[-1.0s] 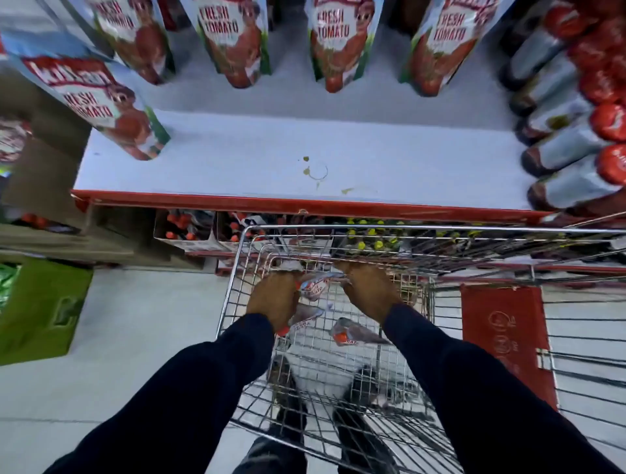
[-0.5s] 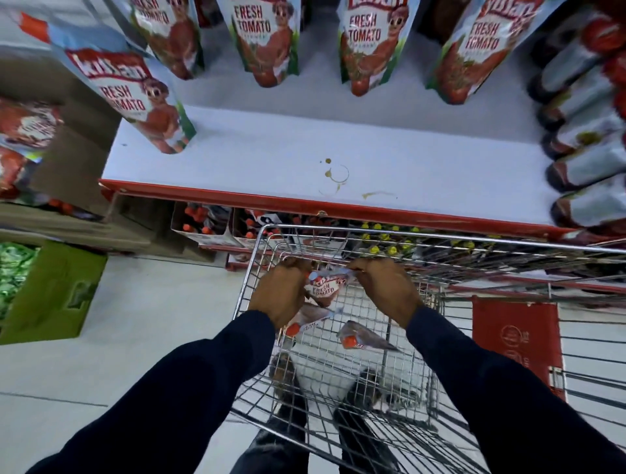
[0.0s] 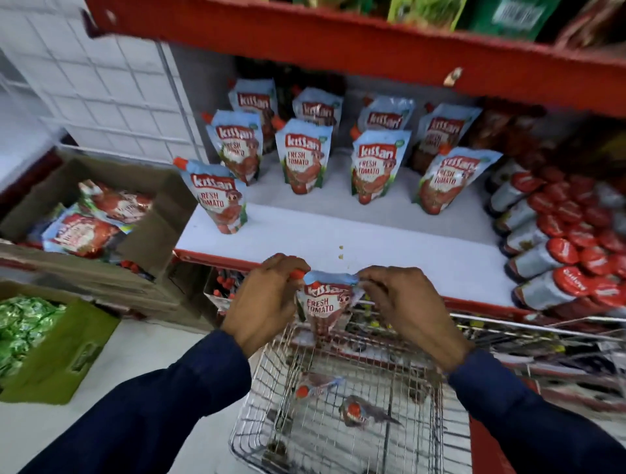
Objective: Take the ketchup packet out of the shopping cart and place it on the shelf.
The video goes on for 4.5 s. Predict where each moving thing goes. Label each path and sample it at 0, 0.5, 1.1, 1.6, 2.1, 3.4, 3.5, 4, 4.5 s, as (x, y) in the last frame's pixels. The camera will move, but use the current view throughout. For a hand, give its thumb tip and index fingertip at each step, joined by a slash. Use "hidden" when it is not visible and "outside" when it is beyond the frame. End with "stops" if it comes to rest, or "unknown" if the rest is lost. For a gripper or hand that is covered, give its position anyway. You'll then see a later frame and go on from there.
Kissan fresh tomato ketchup pouch: (326, 304) (295, 220) (292, 209) (291, 211) (287, 205) stops
Kissan fresh tomato ketchup pouch: (318, 385) (318, 385) (318, 385) (318, 385) (318, 385) (328, 388) (333, 378) (372, 274) (382, 222)
left hand: (293, 287)/(309, 269) (260, 184)/(270, 172) (262, 181)/(272, 165) (266, 184)/(270, 165) (300, 299)/(307, 245) (291, 390)/(309, 376) (291, 382)/(312, 363) (339, 253)/(353, 238) (344, 193)/(364, 190)
right hand: (361, 284)/(354, 279) (329, 185)/(326, 189) (316, 180)/(316, 180) (314, 189)/(313, 182) (339, 291)/(343, 241) (357, 368)/(352, 374) (364, 359)/(360, 363) (423, 247)/(419, 245) (431, 197)/(422, 193)

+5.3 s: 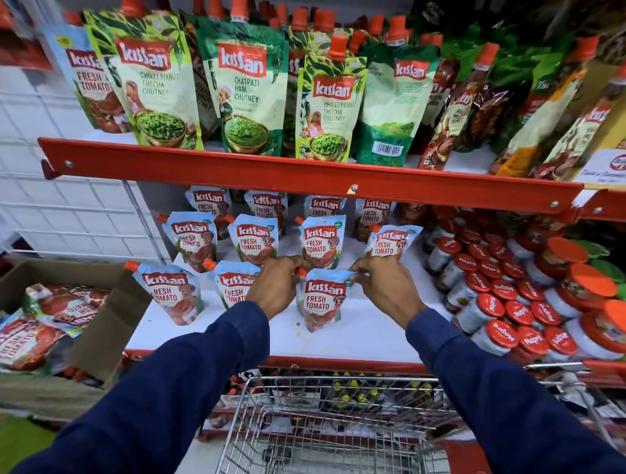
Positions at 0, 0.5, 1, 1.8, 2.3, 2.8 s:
Kissan fresh tomato ketchup pouch: outside outside outside (375, 454) (403, 327) (399, 301)
left hand: (298, 278)/(308, 268) (303, 431)/(325, 365) outside (346, 443)/(367, 423) (385, 301)/(395, 295) (378, 276)/(386, 275)
right hand: (358, 275)/(352, 272) (380, 402)/(378, 346) outside (424, 427)/(415, 435) (457, 296)/(448, 299) (446, 273)/(437, 276)

